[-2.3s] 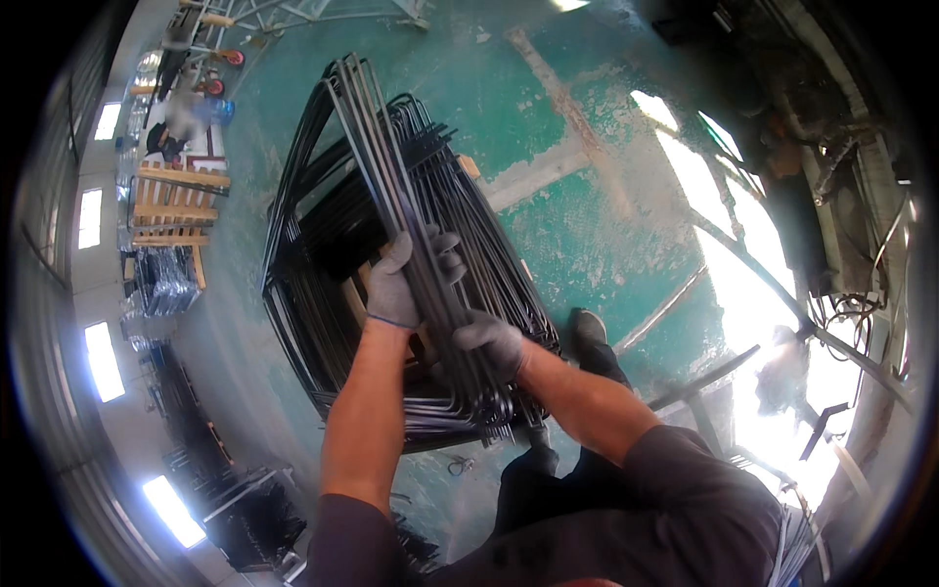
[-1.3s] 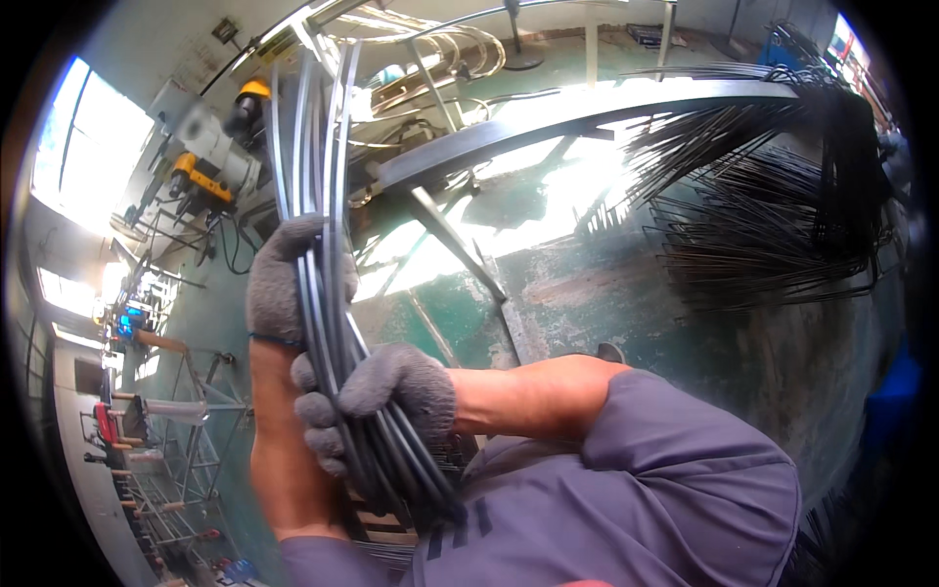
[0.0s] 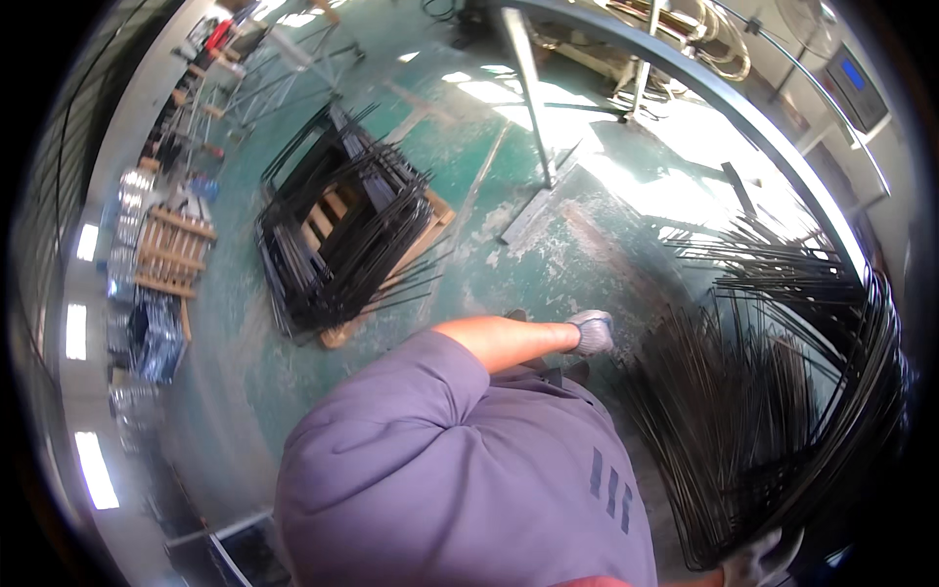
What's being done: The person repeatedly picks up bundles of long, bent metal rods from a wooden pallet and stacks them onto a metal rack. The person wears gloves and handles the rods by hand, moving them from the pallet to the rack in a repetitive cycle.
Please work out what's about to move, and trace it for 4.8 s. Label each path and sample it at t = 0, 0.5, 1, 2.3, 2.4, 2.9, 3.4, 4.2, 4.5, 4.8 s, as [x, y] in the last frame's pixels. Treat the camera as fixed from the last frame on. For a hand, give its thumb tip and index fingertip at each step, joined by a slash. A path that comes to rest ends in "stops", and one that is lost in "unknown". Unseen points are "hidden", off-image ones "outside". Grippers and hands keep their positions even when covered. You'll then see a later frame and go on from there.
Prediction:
bundle of bent metal rods: [836, 433] [817, 304] hidden hidden hidden hidden hidden hidden hidden hidden
bundle of bent metal rods: [359, 279] [359, 279] [359, 279] [351, 330] [347, 328] [304, 324] [316, 324] [307, 309] [290, 308] [265, 307]
left hand: [605, 347]/[605, 339] [480, 355]/[480, 360] [381, 402]/[383, 402] [361, 348]/[366, 345] [358, 339]/[362, 334] [318, 345]/[325, 335] [343, 319]/[344, 318] [362, 303]/[363, 294] [346, 333]/[351, 327] [275, 336]/[287, 315]
right hand: [775, 534]/[799, 525] [693, 336]/[704, 323] [495, 296]/[502, 279] [397, 328]/[408, 319] [396, 333]/[405, 326] [380, 344]/[383, 344] [365, 280]/[364, 273] [348, 303]/[355, 296] [349, 299]/[350, 302] [349, 276]/[350, 280]

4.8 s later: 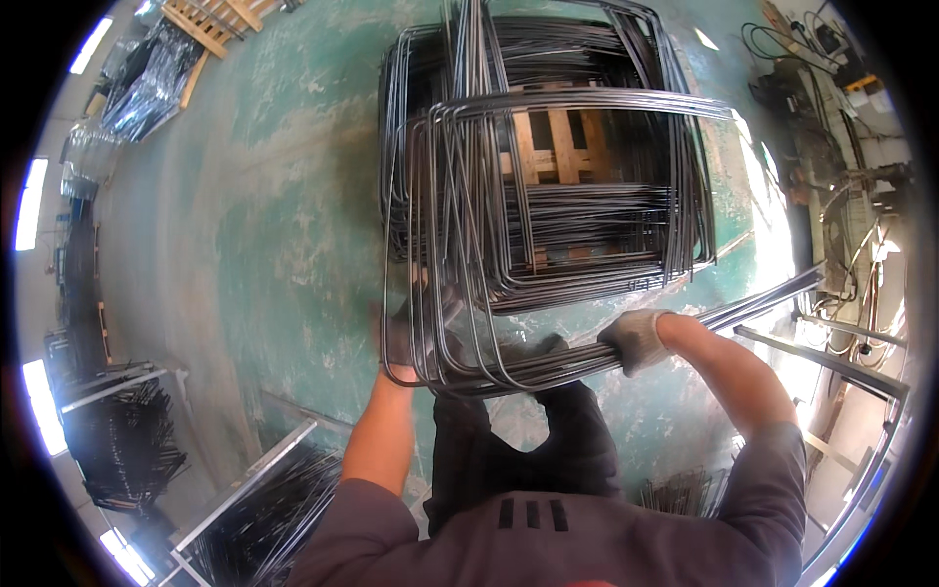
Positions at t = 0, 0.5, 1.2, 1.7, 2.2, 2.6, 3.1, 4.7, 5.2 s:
bundle of bent metal rods: [506, 374] [635, 468] [792, 453] [830, 466] outside outside outside hidden hidden
bundle of bent metal rods: hidden [659, 139] [659, 139] [659, 139] [659, 139] [659, 139] [659, 139] [661, 167] [672, 152]
left hand: [378, 298]/[427, 277] [466, 348]/[505, 300] [763, 475]/[764, 461] [805, 495]/[803, 487] [721, 560]/[727, 548] [650, 423]/[647, 416] [607, 434]/[605, 424] [660, 252]/[651, 235] [669, 274]/[661, 258]
right hand: [630, 366]/[614, 358] [629, 416]/[611, 410] [819, 362]/[811, 382] [864, 416]/[859, 420] [767, 548]/[766, 540] outside [734, 436]/[744, 426] [648, 221]/[648, 227] [664, 204]/[650, 202]

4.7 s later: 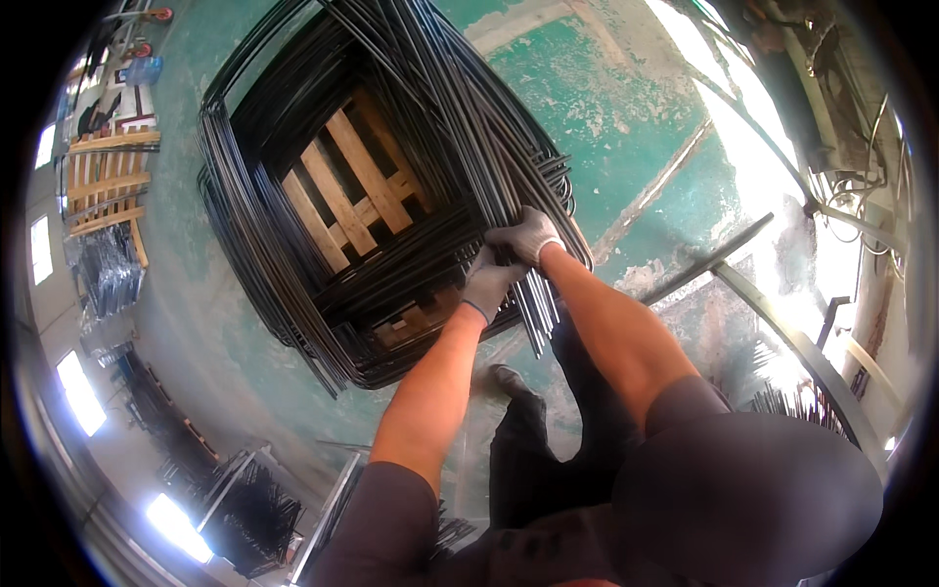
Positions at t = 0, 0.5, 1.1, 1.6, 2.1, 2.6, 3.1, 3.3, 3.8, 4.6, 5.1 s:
bundle of bent metal rods: [472, 154] [451, 149] [473, 137] [483, 149] [445, 133] [425, 124] [289, 173] [227, 219] [211, 282] [126, 457] hidden
left hand: [521, 266]/[511, 239] [527, 306]/[520, 279] [567, 259]/[556, 234] [554, 272]/[546, 243] [517, 254]/[512, 230] [498, 295]/[494, 278] [414, 379]/[414, 332] [395, 462]/[391, 418] [432, 472]/[410, 445] [433, 510]/[412, 498] [495, 415]/[495, 412]
right hand: [490, 233]/[512, 221] [473, 231]/[472, 219] [493, 173]/[489, 177] [484, 153]/[450, 183] [450, 140]/[432, 149] [440, 204]/[435, 193] [300, 226]/[307, 197] [196, 154]/[195, 199] [181, 275]/[186, 289] unknown

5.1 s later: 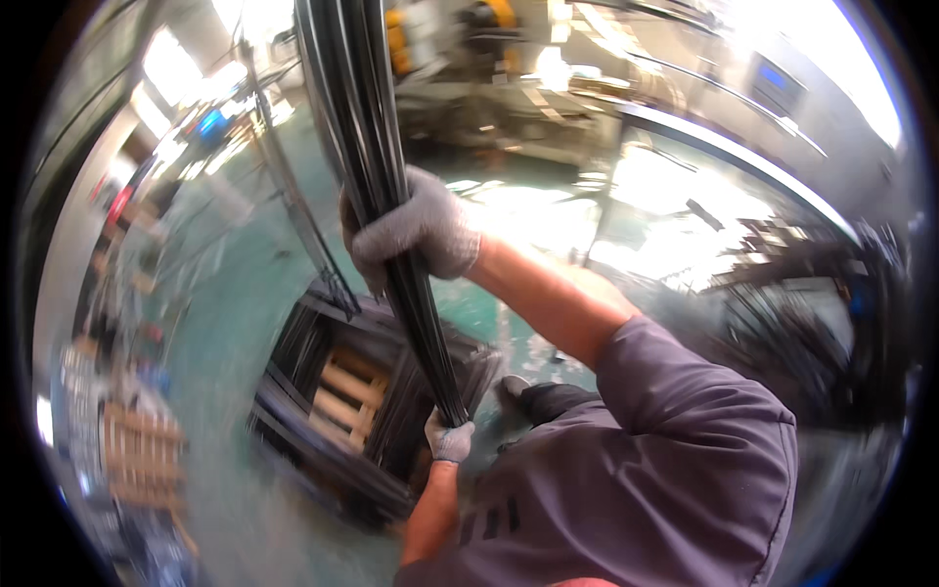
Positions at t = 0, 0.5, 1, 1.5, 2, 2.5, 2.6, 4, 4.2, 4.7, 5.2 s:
bundle of bent metal rods: [384, 205] [753, 282] [799, 341] [787, 320] [864, 306] [838, 285] [838, 285] hidden hidden hidden hidden
bundle of bent metal rods: hidden hidden hidden hidden [413, 329] [413, 329] [413, 329] [453, 355] [393, 353] [496, 247] [783, 287]
left hand: [472, 419]/[464, 411] [571, 441]/[571, 428] [704, 336]/[704, 328] [775, 376]/[782, 380] [658, 396]/[659, 386] [470, 475]/[462, 472] [472, 473]/[461, 472] [473, 423]/[463, 401] [445, 398]/[432, 378] [633, 276]/[612, 250] [781, 333]/[775, 317]
right hand: [369, 253]/[364, 227] [714, 351]/[715, 333] [678, 413]/[683, 408] [830, 422]/[839, 418] [852, 323]/[855, 310] [638, 388]/[646, 374] [566, 411]/[575, 397] [445, 368]/[435, 359] [389, 334]/[384, 327] [597, 187]/[586, 179] [788, 275]/[786, 261]

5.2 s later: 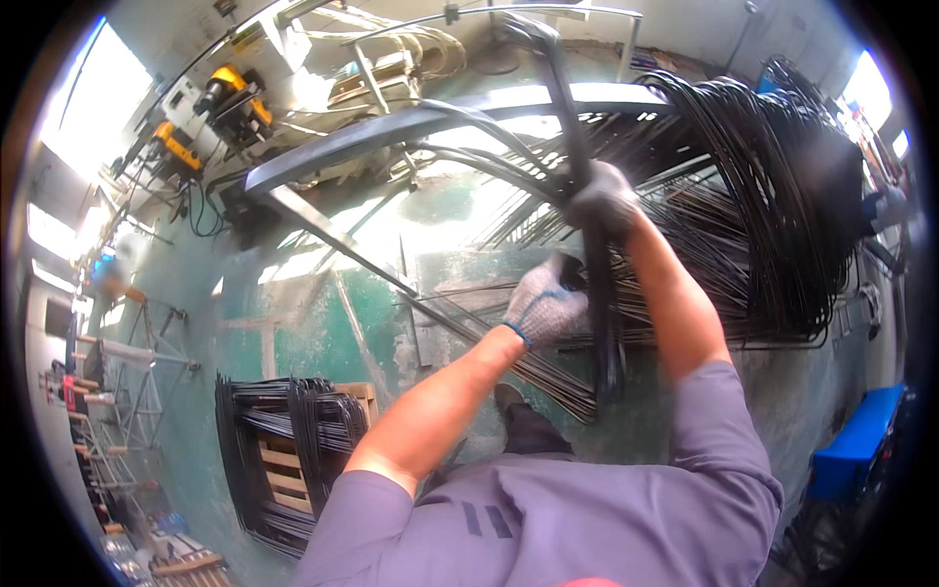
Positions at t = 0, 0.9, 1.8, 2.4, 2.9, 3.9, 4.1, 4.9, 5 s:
bundle of bent metal rods: [590, 213] [476, 203] [406, 195] [406, 122] [447, 136] [554, 70] [561, 112] [516, 241] [512, 253]
left hand: [581, 292]/[572, 270] [389, 170]/[384, 143] [304, 162]/[295, 151] [356, 331]/[359, 324] [302, 272]/[320, 272] [372, 171]/[354, 159] [465, 213]/[447, 183] [409, 282]/[406, 272] [411, 288]/[408, 278]
right hand: [562, 214]/[561, 191] [491, 267]/[508, 192] [370, 226]/[373, 164] [346, 133]/[365, 119] [377, 139]/[400, 118] [537, 60]/[559, 56] [554, 98]/[568, 74] [290, 84]/[303, 79] [270, 84]/[284, 78]

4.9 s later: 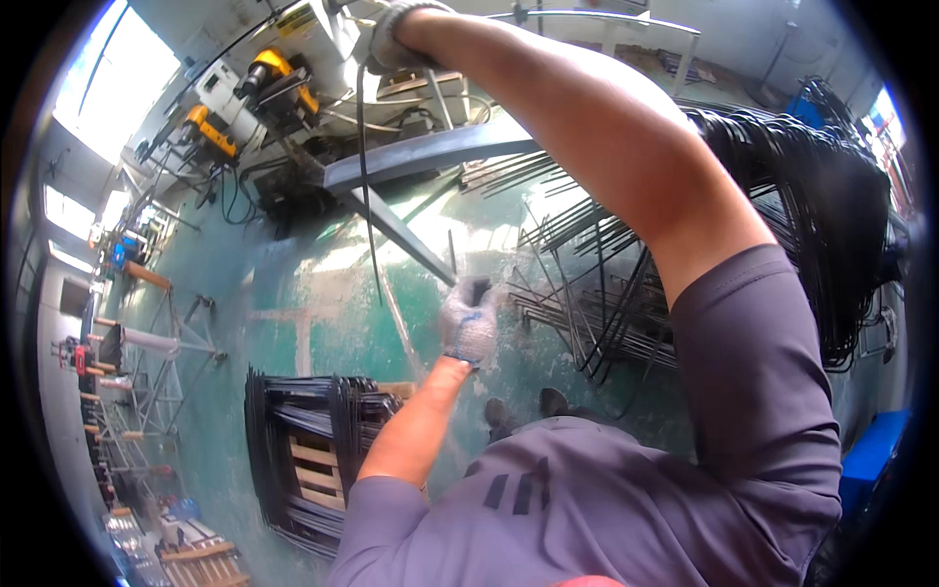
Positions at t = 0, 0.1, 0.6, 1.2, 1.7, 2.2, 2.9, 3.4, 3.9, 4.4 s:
bundle of bent metal rods: [594, 257] [586, 268] [570, 261] [665, 212] [743, 166] [779, 168] [672, 203] hidden hidden hidden
left hand: [489, 293]/[486, 281] [491, 299]/[488, 288] [451, 326]/[447, 319] [406, 308]/[405, 301] [477, 132]/[472, 135] [496, 139]/[488, 138] [443, 513]/[443, 509] [469, 535]/[472, 532] [490, 517]/[490, 516] [482, 524]/[480, 526]
right hand: [377, 72]/[388, 68] [349, 69]/[363, 65] [326, 32]/[343, 27] [673, 131]/[692, 105] [710, 140]/[711, 111] [768, 147]/[779, 130] [555, 387]/[547, 361] [422, 461]/[394, 445] [390, 498]/[362, 496] [390, 491]/[377, 496]

